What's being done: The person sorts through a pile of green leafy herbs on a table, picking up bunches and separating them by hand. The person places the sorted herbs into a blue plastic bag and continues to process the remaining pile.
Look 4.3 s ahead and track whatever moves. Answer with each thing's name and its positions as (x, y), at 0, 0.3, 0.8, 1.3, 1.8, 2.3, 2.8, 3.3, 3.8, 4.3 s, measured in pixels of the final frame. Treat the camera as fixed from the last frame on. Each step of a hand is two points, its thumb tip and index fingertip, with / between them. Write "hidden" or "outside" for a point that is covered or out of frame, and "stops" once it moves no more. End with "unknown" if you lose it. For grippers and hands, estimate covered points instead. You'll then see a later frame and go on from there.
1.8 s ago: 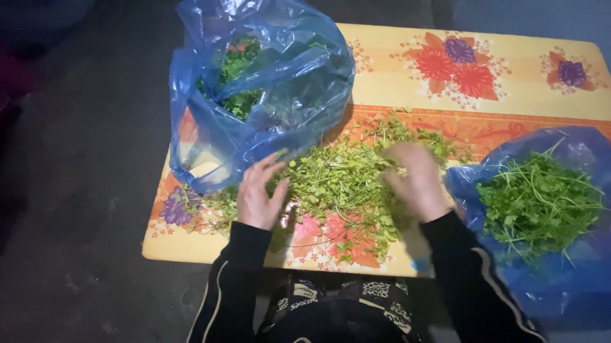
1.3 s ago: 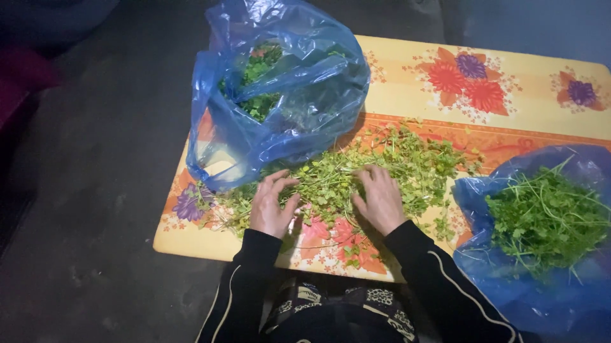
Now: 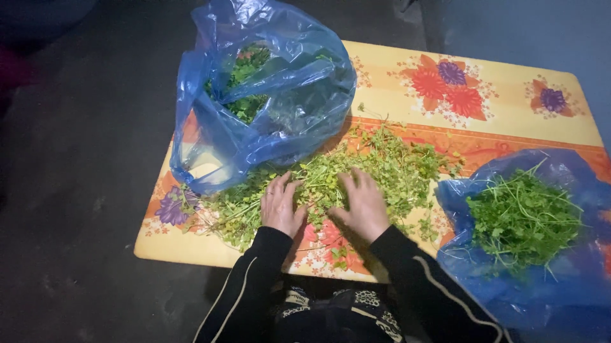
pile of yellow-green leafy herbs: (339, 181) (338, 181) (371, 164) (346, 189) (338, 188) (342, 188) (333, 185) (333, 185) (354, 188) (345, 192)
thin green herb sprig: hidden hidden hidden hidden hidden hidden hidden hidden (382, 155) (350, 157)
left hand: (305, 209)/(300, 186) (292, 195)/(294, 176) (293, 144)/(290, 126) (284, 184)/(279, 164) (324, 204)/(323, 193) (320, 201)/(316, 193) (320, 205)/(319, 197) (327, 211)/(326, 199) (325, 199)/(325, 182) (328, 145)/(329, 127)
right hand: (330, 209)/(339, 173) (356, 197)/(347, 186) (417, 137)/(418, 117) (392, 185)/(391, 171) (354, 171)/(354, 166) (367, 152)/(369, 148) (345, 163)/(345, 163) (344, 158)/(346, 159) (390, 149)/(399, 136) (372, 183)/(373, 169)

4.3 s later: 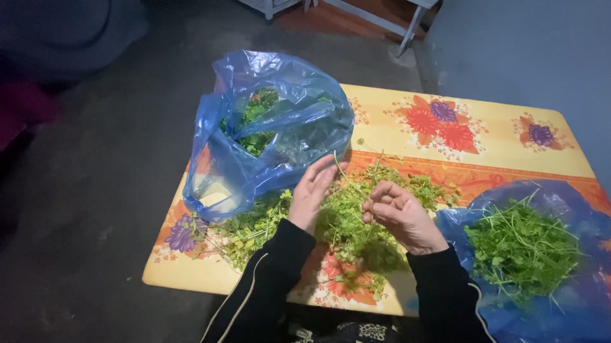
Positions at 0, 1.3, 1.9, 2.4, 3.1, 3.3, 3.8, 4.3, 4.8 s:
thin green herb sprig: (351, 183) (359, 211) (386, 244) (399, 259) (564, 240) hidden hidden hidden hidden
long curved herb stem: hidden hidden hidden hidden hidden hidden hidden (368, 172) (427, 136)
left hand: (331, 172)/(332, 157) (347, 207)/(347, 200) (378, 244)/(379, 241) (381, 244)/(387, 247) (268, 229)/(274, 225) (246, 233)/(249, 230) (270, 210)/(274, 200) (340, 205)/(326, 173) (349, 215)/(349, 208)
right hand: (372, 207)/(373, 194) (371, 214)/(370, 218) (406, 225)/(393, 227) (422, 252)/(411, 255) (577, 227)/(569, 218) (514, 236)/(526, 217) (364, 213)/(365, 207) (383, 186)/(383, 180) (426, 156)/(424, 153)

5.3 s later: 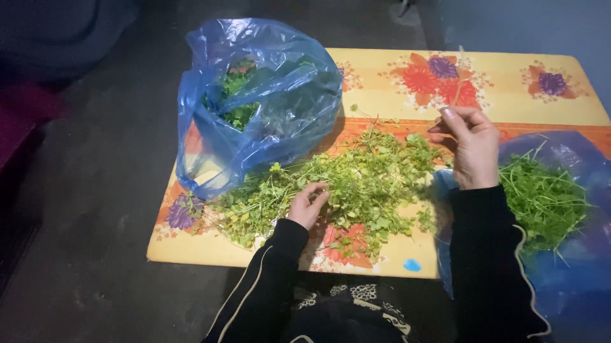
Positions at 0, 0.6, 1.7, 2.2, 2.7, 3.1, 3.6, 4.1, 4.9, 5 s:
long leafy herb sprig: hidden hidden hidden hidden hidden hidden (364, 198) (438, 199) (442, 177) (438, 177)
left hand: (327, 193)/(328, 185) (343, 183)/(345, 173) (343, 192)/(336, 170) (327, 177)/(323, 160) (355, 188)/(348, 170) (338, 182)/(339, 177) (327, 180)/(329, 177) (312, 180)/(312, 180) (318, 186)/(307, 167) (347, 188)/(341, 167)
right hand: (445, 112)/(448, 112) (374, 171)/(370, 149) (389, 159)/(392, 145) (372, 168)/(369, 161) (380, 163)/(379, 151) (366, 174)/(363, 170) (368, 173)/(364, 170) (454, 142)/(451, 143) (479, 129)/(477, 130) (476, 130)/(473, 130)

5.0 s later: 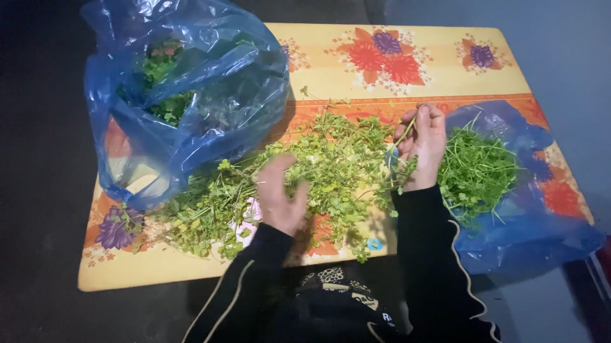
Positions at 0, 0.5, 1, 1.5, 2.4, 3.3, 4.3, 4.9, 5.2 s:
long leafy herb sprig: (394, 157) (385, 160) (387, 164) (376, 172) (393, 196) hidden hidden hidden hidden
left hand: (306, 178)/(297, 157) (337, 201)/(340, 199) (330, 198)/(331, 175) (341, 197)/(337, 193) (359, 216)/(360, 213) (299, 214)/(295, 207) (280, 202)/(275, 189) (282, 204)/(275, 195) (293, 208)/(283, 202)
right hand: (427, 108)/(424, 108) (437, 118)/(437, 118) (424, 118)/(423, 118) (418, 122)/(416, 121) (463, 158)/(460, 155) unknown

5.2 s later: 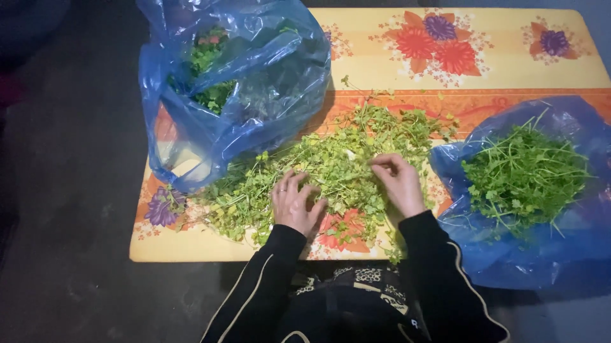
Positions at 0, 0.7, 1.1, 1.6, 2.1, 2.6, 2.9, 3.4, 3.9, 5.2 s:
pile of yellow-green leafy herbs: (329, 173) (329, 173) (329, 173) (329, 173) (329, 173) (329, 173) (329, 173) (329, 173) (329, 173) (298, 180)
left hand: (326, 201)/(316, 193) (320, 202)/(315, 194) (336, 207)/(337, 188) (340, 210)/(340, 197) (341, 211)/(339, 203) (343, 215)/(340, 207) (341, 212)/(339, 200) (339, 212)/(336, 196) (342, 229)/(340, 216) (313, 212)/(304, 189)
right hand: (373, 168)/(373, 160) (429, 161)/(429, 152) (432, 170)/(429, 157) (418, 196)/(415, 181) (411, 183)/(411, 172) (355, 181)/(356, 178) (353, 182)/(357, 178) (402, 140)/(399, 137) (346, 173)/(348, 164) (356, 123)/(354, 117)

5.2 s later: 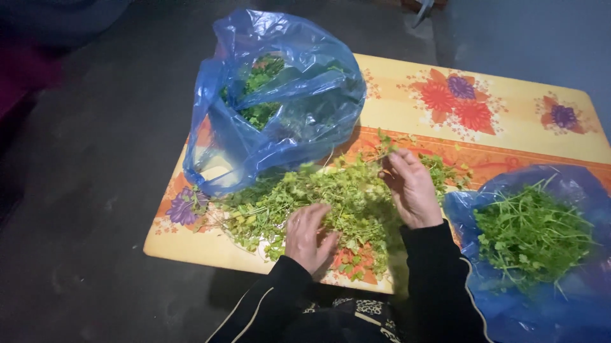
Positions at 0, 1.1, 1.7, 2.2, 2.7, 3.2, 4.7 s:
pile of yellow-green leafy herbs: (339, 198) (370, 195) (370, 195) (370, 195) (370, 195) (370, 195) (338, 206)
small green herb sprig: (385, 148) (400, 170) (385, 187) (380, 194) (383, 199) (572, 203) hidden
left hand: (336, 234)/(331, 210) (361, 206)/(361, 195) (377, 202)/(374, 199) (370, 204)/(367, 201) (380, 204)/(375, 201) (307, 195)/(305, 191) (262, 223)/(249, 204)
right hand: (392, 157)/(391, 152) (407, 176)/(402, 174) (391, 185)/(387, 183) (393, 193)/(390, 186) (389, 198)/(385, 199) (576, 198)/(577, 190) (406, 220)/(411, 196)

